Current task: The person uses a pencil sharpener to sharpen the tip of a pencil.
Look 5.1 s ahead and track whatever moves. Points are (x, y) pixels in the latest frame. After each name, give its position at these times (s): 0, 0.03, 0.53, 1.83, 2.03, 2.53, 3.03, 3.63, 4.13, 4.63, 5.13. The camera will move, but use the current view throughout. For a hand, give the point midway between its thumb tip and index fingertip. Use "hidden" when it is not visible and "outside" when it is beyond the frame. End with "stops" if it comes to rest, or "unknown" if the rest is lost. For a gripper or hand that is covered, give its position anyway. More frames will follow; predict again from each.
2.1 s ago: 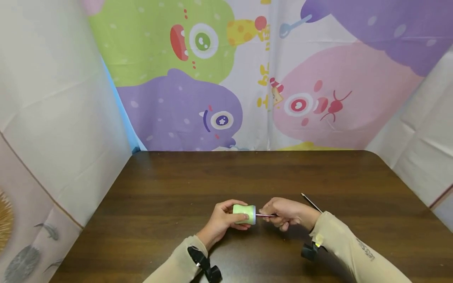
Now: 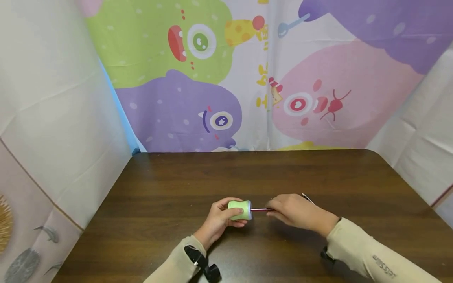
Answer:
red pencil: (258, 210) (257, 209) (257, 210) (258, 210) (258, 213) (263, 219) (257, 208) (257, 210) (257, 210) (256, 207) (259, 216)
right hand: (262, 208) (261, 207) (259, 207) (264, 207) (260, 213) (263, 218) (258, 206) (260, 211) (257, 209) (253, 205) (256, 214)

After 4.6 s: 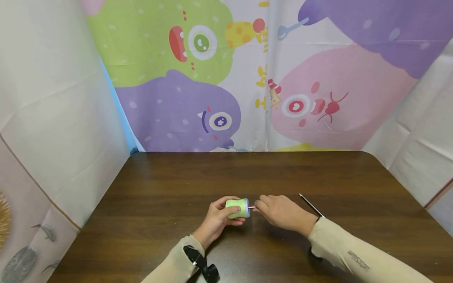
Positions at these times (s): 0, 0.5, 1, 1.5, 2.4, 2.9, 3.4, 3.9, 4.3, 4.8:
red pencil: (254, 207) (257, 216) (256, 209) (255, 210) (259, 214) (255, 207) (254, 209) (258, 214) (255, 208) (253, 210)
right hand: (252, 204) (254, 214) (253, 210) (254, 209) (260, 211) (254, 204) (253, 209) (256, 212) (252, 208) (250, 208)

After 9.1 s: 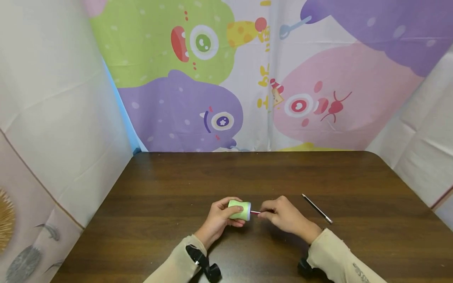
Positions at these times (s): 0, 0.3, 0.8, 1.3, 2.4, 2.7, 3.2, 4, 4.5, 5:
red pencil: (257, 212) (259, 216) (256, 209) (255, 209) (257, 209) (255, 212) (261, 217) (260, 213) (269, 210) (271, 209)
right hand: (256, 213) (258, 215) (255, 209) (255, 210) (254, 210) (254, 212) (258, 215) (257, 211) (265, 209) (267, 207)

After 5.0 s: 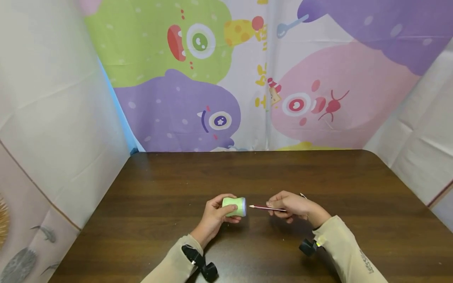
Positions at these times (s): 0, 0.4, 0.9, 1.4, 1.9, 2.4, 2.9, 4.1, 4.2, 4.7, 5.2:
red pencil: (269, 208) (268, 202) (299, 165) (322, 178) (320, 189) stops
black pencil: (314, 207) (314, 207) (314, 207) (314, 207) (314, 207) (314, 207) (314, 207) (296, 195) (290, 197) (266, 211) (255, 208)
right hand: (265, 207) (266, 200) (293, 168) (313, 175) (312, 185) (313, 185) (312, 185) (294, 197) (289, 197) (269, 209) (257, 207)

